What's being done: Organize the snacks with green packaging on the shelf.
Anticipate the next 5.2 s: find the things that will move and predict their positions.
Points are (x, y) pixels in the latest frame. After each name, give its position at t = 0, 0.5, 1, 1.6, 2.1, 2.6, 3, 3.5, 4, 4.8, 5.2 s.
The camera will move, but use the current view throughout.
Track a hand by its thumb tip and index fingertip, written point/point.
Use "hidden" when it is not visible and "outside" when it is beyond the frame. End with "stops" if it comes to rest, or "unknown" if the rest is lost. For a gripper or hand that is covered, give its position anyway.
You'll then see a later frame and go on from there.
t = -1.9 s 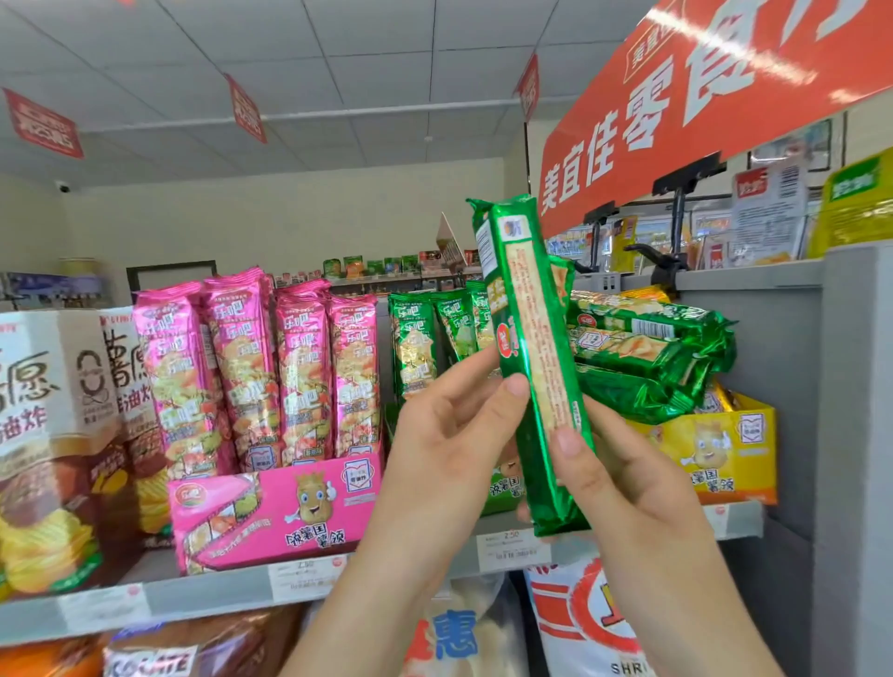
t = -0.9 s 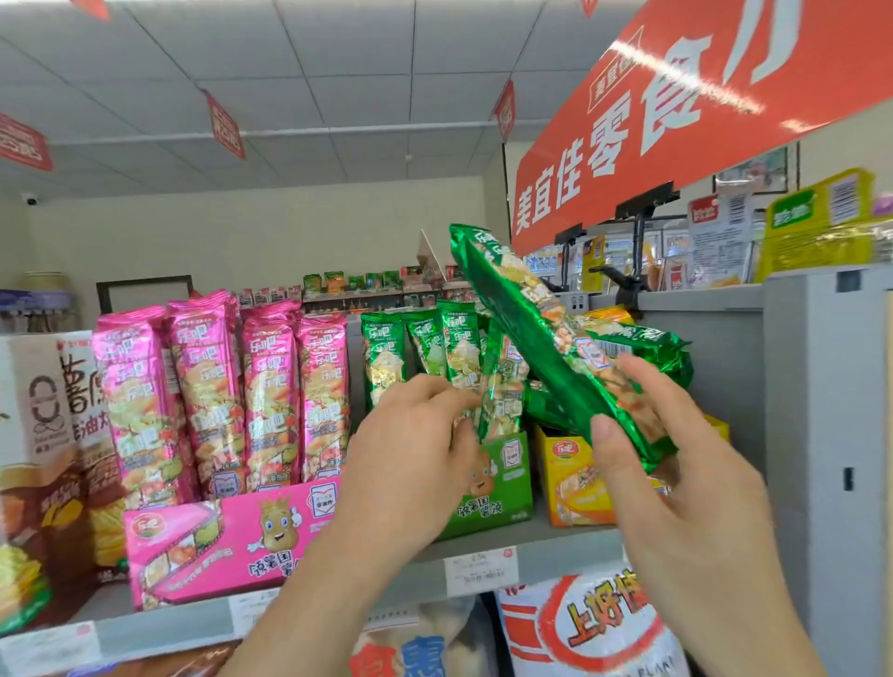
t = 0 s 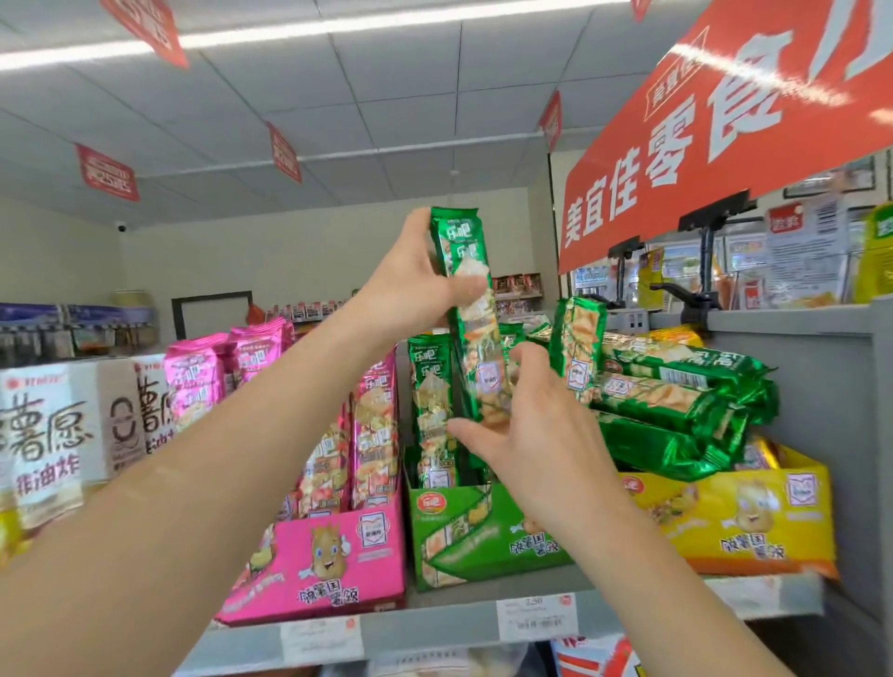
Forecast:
green snack pack: (472, 321) (504, 392) (495, 418) (497, 424) (469, 443) (475, 428) (486, 423) hidden hidden hidden hidden
green snack pack: (434, 422) (434, 422) (437, 413) (445, 407) (416, 415) (424, 410) (443, 404) (457, 414) (564, 305) (545, 448) (521, 469)
left hand: (482, 289)/(459, 232) (464, 306)/(476, 287) (454, 387)/(445, 330) (467, 391)/(479, 335) (446, 407)/(459, 270) (447, 387)/(438, 304) (467, 354)/(453, 304) (460, 301)/(460, 316) (461, 311)/(444, 326) (552, 361)/(541, 332) (499, 371)/(508, 363)
right hand: (445, 414)/(503, 356) (463, 368)/(495, 288) (477, 379)/(481, 322) (477, 388)/(483, 318) (452, 373)/(447, 332) (469, 398)/(461, 328) (477, 330)/(460, 304) (453, 368)/(483, 321) (536, 327)/(558, 288) (550, 505)/(515, 443) (565, 664)/(533, 525)

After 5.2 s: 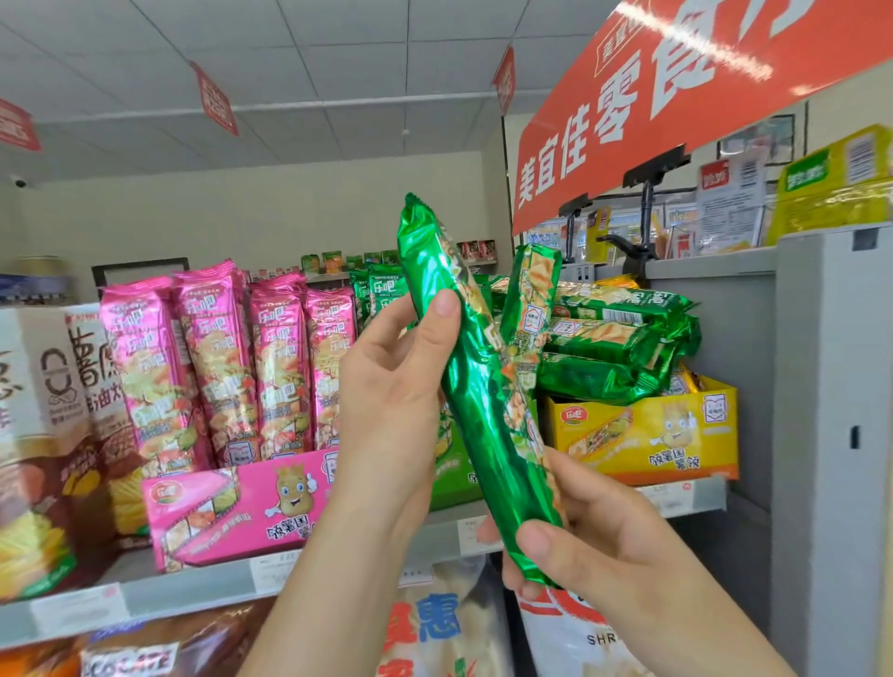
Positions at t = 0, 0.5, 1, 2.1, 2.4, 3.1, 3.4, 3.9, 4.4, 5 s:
green snack pack: (479, 391) (471, 370) (480, 377) (456, 418) (428, 405) (503, 270) (457, 230) (419, 335) hidden hidden
green snack pack: hidden hidden hidden hidden hidden hidden hidden (384, 357) (355, 205) (442, 319)
left hand: (457, 300)/(465, 297) (520, 387)/(434, 328) (519, 405)/(482, 361) (474, 394)/(465, 373) (445, 359)/(451, 358) (456, 160)/(455, 137) (415, 288)/(409, 255) (394, 323)/(399, 258) (326, 143)/(289, 18) (449, 258)/(336, 189)
right hand: (518, 550)/(490, 447) (513, 514)/(519, 403) (507, 502)/(522, 420) (485, 534)/(515, 460) (501, 559)/(515, 494) (483, 351)/(528, 261) (442, 291)/(501, 178) (416, 394)/(429, 360) (410, 387)/(401, 341) (468, 442)/(467, 362)

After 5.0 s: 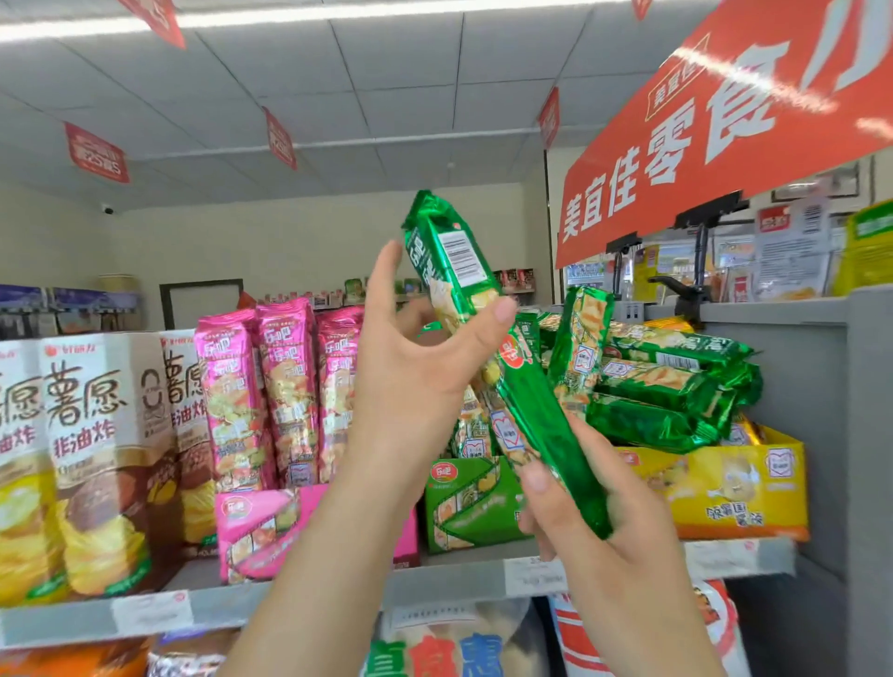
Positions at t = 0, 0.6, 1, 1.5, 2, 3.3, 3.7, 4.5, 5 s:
green snack pack: (505, 363) (537, 399) (491, 425) (492, 440) (504, 443) (477, 323) (487, 376) (496, 372) (497, 366)
green snack pack: hidden hidden hidden hidden hidden hidden hidden (432, 394) (424, 245)
left hand: (514, 307)/(408, 237) (554, 400)/(515, 329) (536, 440)/(516, 394) (525, 439)/(502, 407) (501, 438)/(475, 400) (484, 344)/(434, 249) (435, 306)/(424, 300) (449, 351)/(453, 312) (361, 124)/(398, 89)
right hand: (530, 485)/(528, 406) (549, 512)/(558, 435) (566, 544)/(572, 454) (558, 566)/(570, 494) (540, 607)/(580, 531) (446, 368)/(494, 359) (456, 427)/(499, 312) (467, 422)/(478, 341) (504, 444)/(488, 356)

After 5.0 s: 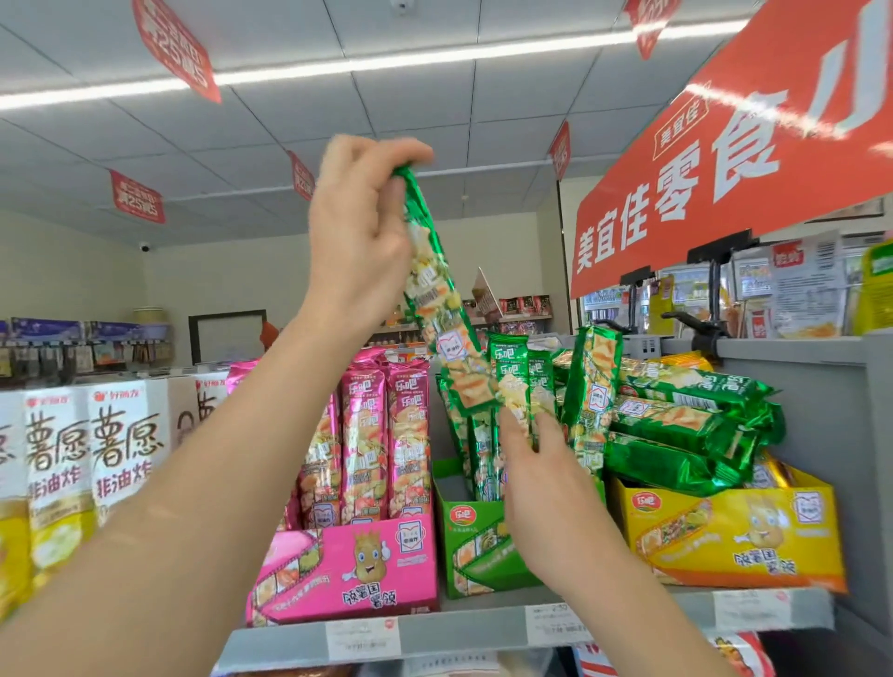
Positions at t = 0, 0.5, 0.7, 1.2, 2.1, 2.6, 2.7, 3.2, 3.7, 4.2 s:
green snack pack: (512, 405) (515, 432) stops
green snack pack: (440, 293) (483, 457) (514, 489) (543, 497) (497, 518) (488, 539) (492, 529) (459, 356) (447, 429) (463, 460)
left hand: (382, 188)/(415, 156) (410, 285)/(447, 252) (505, 358)/(454, 300) (597, 622)/(537, 525) (531, 583)/(517, 516) (499, 515)/(458, 466) (480, 470)/(426, 384) (477, 307)/(464, 259) (460, 403)/(454, 340) (534, 370)/(572, 357)
right hand: (521, 484)/(503, 394) (555, 525)/(470, 548) (583, 637)/(516, 571) (588, 662)/(563, 534) outside/(546, 600) outside/(567, 635) outside/(567, 625) (500, 495)/(502, 449) (479, 518)/(482, 489) (644, 510)/(648, 438)

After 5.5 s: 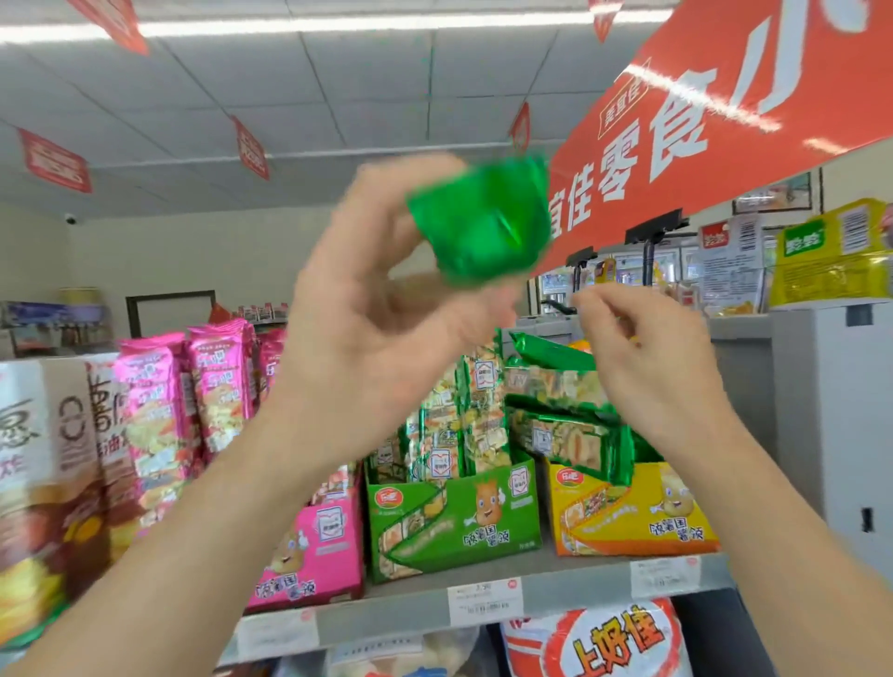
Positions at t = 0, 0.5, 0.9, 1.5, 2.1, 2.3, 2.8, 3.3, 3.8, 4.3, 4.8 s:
green snack pack: (481, 223) (416, 326) (365, 348) (383, 410) (380, 440) (380, 440) (380, 440) hidden hidden hidden hidden
green snack pack: hidden hidden (583, 405) (583, 405) (575, 354) (572, 325) (441, 235) (397, 362) (387, 419) (383, 406) hidden
green snack pack: hidden hidden hidden hidden hidden hidden (563, 373) (568, 316) (482, 326) (412, 384) (386, 417)
left hand: (518, 289)/(491, 198) (353, 333)/(407, 260) (390, 303)/(375, 238) (395, 379)/(383, 319) (497, 391)/(500, 307) (515, 379)/(523, 286) (469, 225)/(343, 101) (427, 344)/(384, 253) (383, 363)/(373, 303) (398, 405)/(396, 314) (371, 385)/(380, 334)
right hand: (579, 290)/(570, 320) (427, 322)/(430, 293) (389, 387)/(399, 338) (484, 400)/(506, 386) (592, 307)/(618, 249) (594, 244)/(624, 188) (537, 367)/(537, 344) (582, 338)/(599, 297) (522, 332)/(525, 269) (433, 349)/(401, 317) (395, 408)/(372, 342)

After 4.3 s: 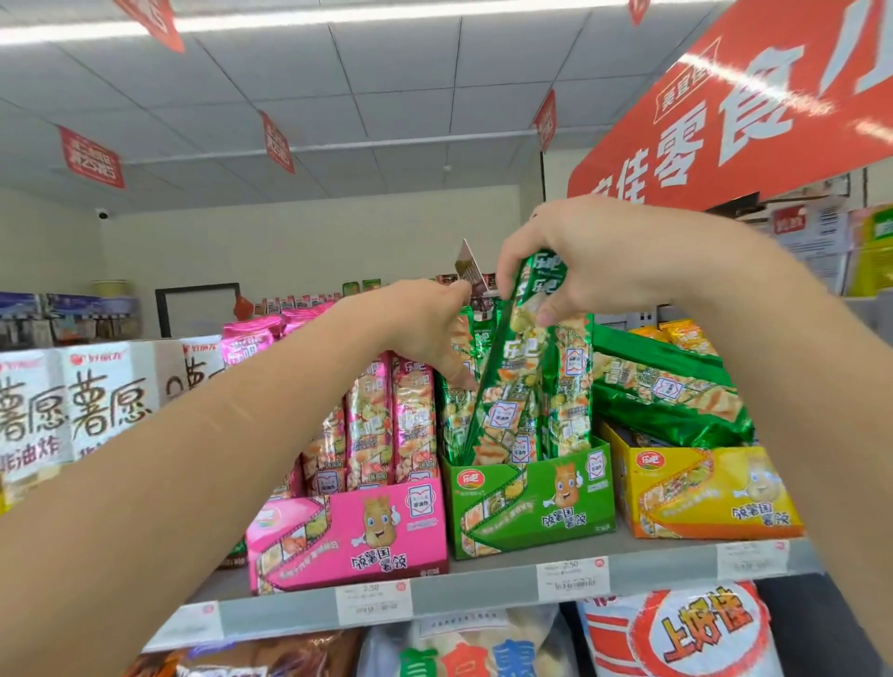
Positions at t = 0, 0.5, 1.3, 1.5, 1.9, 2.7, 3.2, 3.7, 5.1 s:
green snack pack: (513, 366) (474, 399) (465, 401) stops
green snack pack: hidden hidden (657, 369) (645, 375) (647, 380) (625, 296) (594, 312) (602, 326) (566, 278)
green snack pack: (568, 380) (568, 380) (560, 376) (558, 376) (566, 377) (569, 377) (577, 371) (597, 377) (597, 377)
left hand: (474, 389)/(463, 301) (447, 370)/(456, 320) (575, 349)/(556, 272) (568, 355)/(539, 280) (565, 356)/(550, 285) (554, 354)/(532, 309) (534, 352)/(542, 326) (545, 307)/(540, 312) (534, 321)/(549, 302)
right hand: (525, 332)/(495, 300) (476, 392)/(456, 327) (580, 376)/(581, 329) (658, 411)/(656, 367) (662, 421)/(693, 387) (638, 268)/(631, 219) (599, 257)/(589, 211) (604, 271)/(601, 212) (577, 236)/(600, 155)

